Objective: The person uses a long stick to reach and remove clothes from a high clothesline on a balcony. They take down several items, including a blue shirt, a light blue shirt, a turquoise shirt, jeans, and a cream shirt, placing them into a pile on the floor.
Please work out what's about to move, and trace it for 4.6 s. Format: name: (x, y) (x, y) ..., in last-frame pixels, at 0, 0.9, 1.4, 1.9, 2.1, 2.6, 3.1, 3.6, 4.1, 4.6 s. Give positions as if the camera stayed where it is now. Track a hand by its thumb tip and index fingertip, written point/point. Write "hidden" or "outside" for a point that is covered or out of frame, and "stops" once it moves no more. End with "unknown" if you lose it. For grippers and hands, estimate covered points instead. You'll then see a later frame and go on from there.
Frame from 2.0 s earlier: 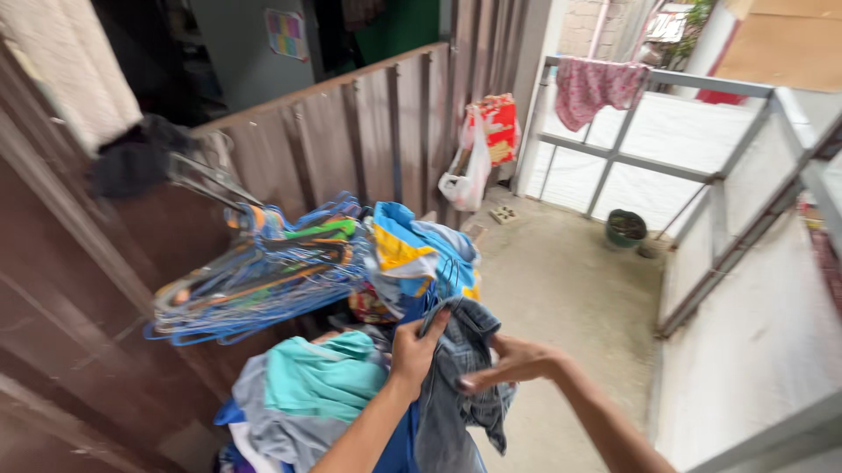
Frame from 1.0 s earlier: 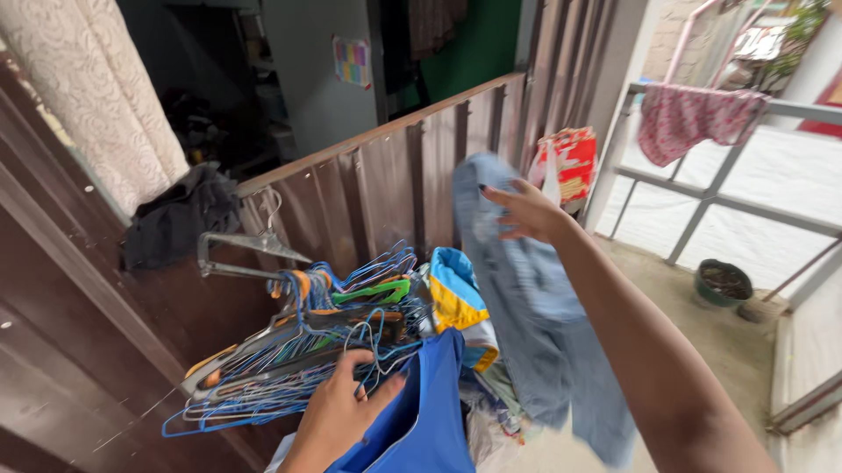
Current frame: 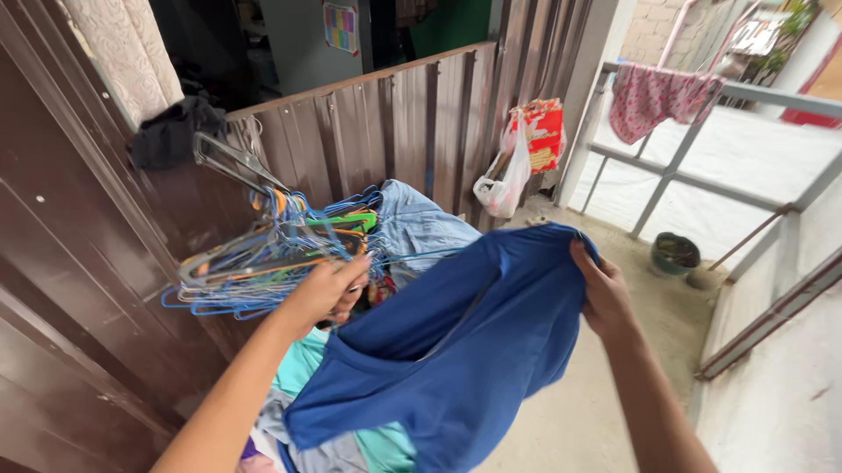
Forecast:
royal blue shirt: (454, 348) (393, 428) (467, 410) (308, 372) (308, 372) (308, 372) (308, 372) (308, 372) (308, 362) (314, 350)
blue and white wire hangers: (388, 258) (97, 201) (108, 348) (124, 462) (124, 469) (266, 247) (251, 271) (264, 285) stops
left hand: (363, 262)/(345, 290) (15, 290)/(47, 296) outside/(11, 396) (77, 469)/(96, 471) (144, 423)/(159, 427) (209, 255)/(177, 208) (177, 328)/(177, 306) (249, 421)/(257, 378) (280, 462)/(291, 379) (284, 434)/(299, 370)
right hand: (573, 252)/(560, 259) (472, 367)/(464, 365) (395, 291)/(413, 293) (225, 311)/(232, 299) (188, 357)/(189, 335) (276, 222)/(288, 238) (247, 242)/(271, 225) (345, 419)/(369, 355) (295, 423)/(297, 384) (296, 410)/(301, 363)

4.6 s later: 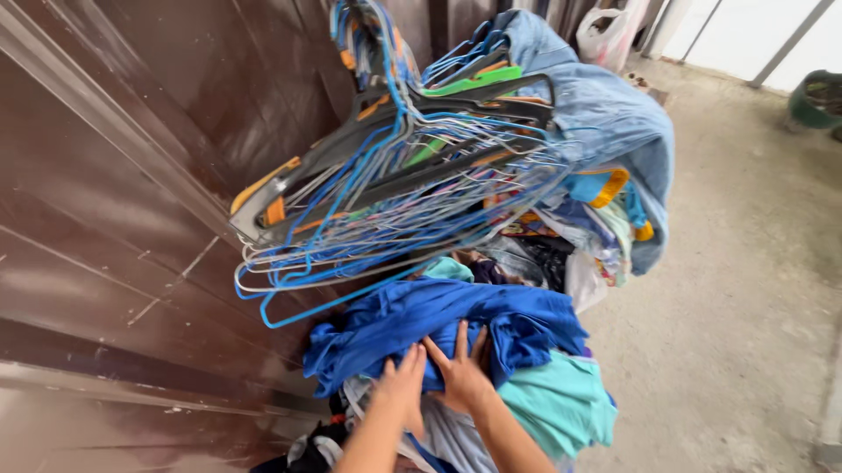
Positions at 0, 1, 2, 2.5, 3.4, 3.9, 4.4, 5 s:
royal blue shirt: (447, 322) outside hidden hidden hidden hidden hidden hidden
left hand: (421, 432)/(419, 341) outside unknown
right hand: (429, 398)/(423, 334) outside unknown

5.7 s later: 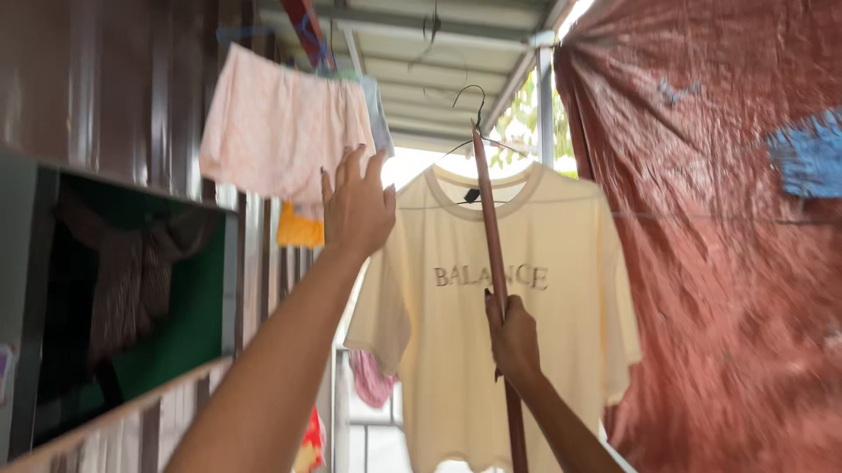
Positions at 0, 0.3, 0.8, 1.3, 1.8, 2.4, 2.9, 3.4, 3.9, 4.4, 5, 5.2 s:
long brown forked stick: (501, 302) (545, 411) outside outside outside outside outside stops
cream BALANCE T-shirt: (487, 322) (514, 446) outside outside outside outside outside outside outside hidden hidden hidden
dark green wire hanger: (476, 138) (519, 193) (545, 336) outside outside outside outside outside outside outside outside outside
left hand: (392, 191)/(379, 152) (417, 214)/(398, 175) (464, 208)/(447, 203) outside outside outside outside outside outside unknown
right hand: (488, 298)/(495, 321) (531, 424)/(529, 460) outside outside outside outside outside outside outside outside outside outside

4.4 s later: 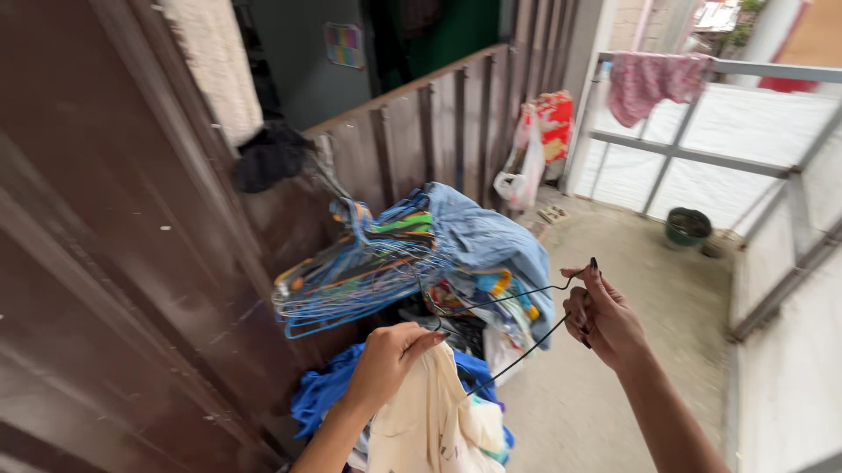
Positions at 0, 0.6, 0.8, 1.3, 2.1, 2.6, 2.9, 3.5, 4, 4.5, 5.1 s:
long brown forked stick: outside outside outside outside outside outside outside outside (840, 365) (556, 274) (751, 38)
cream BALANCE T-shirt: (428, 418) (340, 397) (356, 386) (478, 389) (418, 404) (418, 404) (418, 404) (418, 404) (418, 404) (418, 404) hidden
dark green wire hanger: (493, 315) (368, 259) (323, 261) (323, 261) (323, 261) hidden hidden hidden hidden hidden hidden
left hand: (435, 337)/(430, 334) (303, 316)/(309, 315) (330, 299)/(337, 308) (333, 296)/(350, 293) (492, 347)/(498, 355) (731, 243)/(704, 216) (772, 222)/(732, 188) (572, 266)/(533, 225) (500, 358)/(458, 297) (393, 312)/(416, 275) (709, 178)/(711, 180)
right hand: (594, 272)/(564, 280) (462, 241)/(444, 245) (437, 329)/(438, 322) (462, 327)/(462, 316) (569, 366)/(577, 356) outside outside outside (754, 378)/(755, 386) (528, 293)/(539, 294) (712, 248)/(714, 242)

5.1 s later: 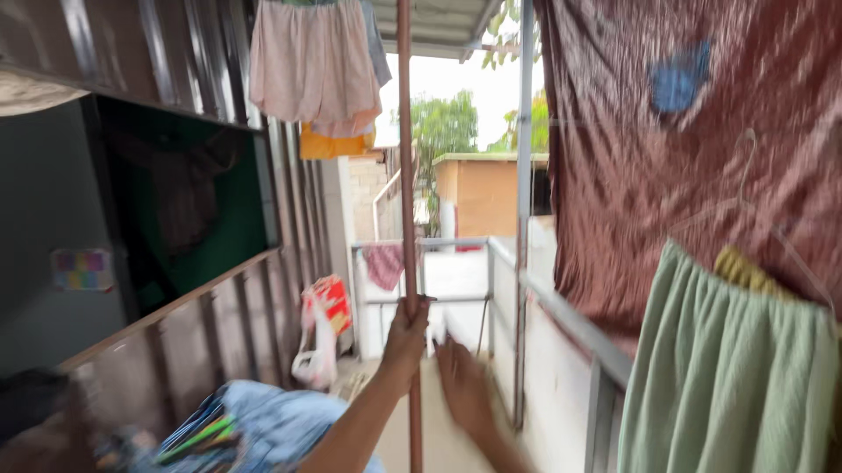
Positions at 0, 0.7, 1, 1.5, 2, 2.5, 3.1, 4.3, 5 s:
long brown forked stick: (409, 243) (399, 157) (385, 129) (384, 137) (374, 136) (356, 131) (343, 130) (435, 172) (543, 229)
pale pink shorts: (313, 63) (313, 63) (313, 63) (313, 63) (313, 63) (313, 63) (387, 128) (433, 191) (487, 244)
blue hangers with white and green garment: hidden (323, 32) (323, 32) (323, 32) (323, 32) (323, 32) (337, 30) (427, 151) (476, 209)
left hand: (425, 309)/(429, 309) (351, 139)/(324, 120) (315, 104)/(288, 82) (319, 107)/(305, 95) (322, 111)/(310, 102) (328, 113)/(317, 102) (317, 112)/(308, 100) (406, 133)/(401, 102) (486, 172)/(480, 172)
right hand: (440, 346)/(444, 343) (444, 249)/(447, 250) (416, 196)/(418, 184) (402, 183)/(406, 173) (389, 190)/(392, 186) (366, 182)/(367, 180) (344, 148)/(341, 150) (434, 176)/(432, 185) (545, 241)/(540, 252)

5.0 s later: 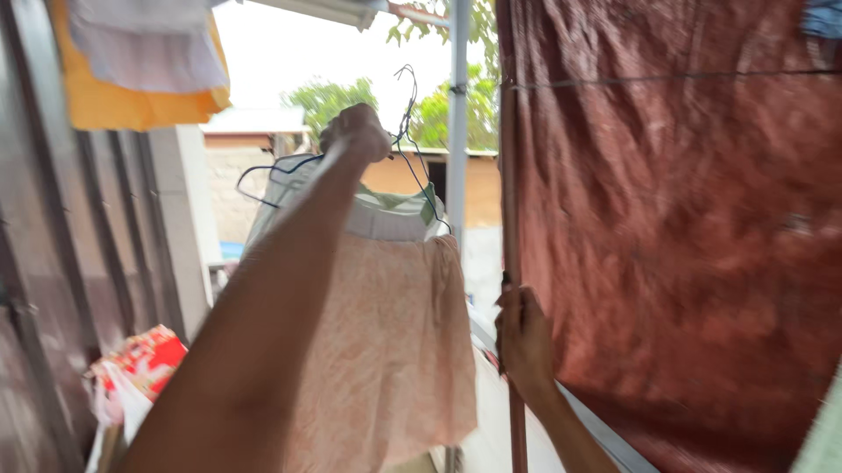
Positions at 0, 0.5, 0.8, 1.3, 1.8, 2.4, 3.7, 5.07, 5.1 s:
long brown forked stick: (510, 263) (729, 353) (822, 395) outside outside outside hidden hidden hidden
pale pink shorts: (375, 348) outside outside outside hidden hidden outside hidden hidden
blue hangers with white and green garment: (375, 210) (434, 361) (480, 426) outside outside outside hidden hidden hidden
left hand: (385, 142)/(373, 142) (450, 289)/(400, 326) (497, 325)/(446, 346) (486, 407)/(449, 440) outside outside unknown
right hand: (509, 284)/(498, 305) (689, 380)/(679, 390) (783, 424)/(766, 443) outside outside outside outside outside outside

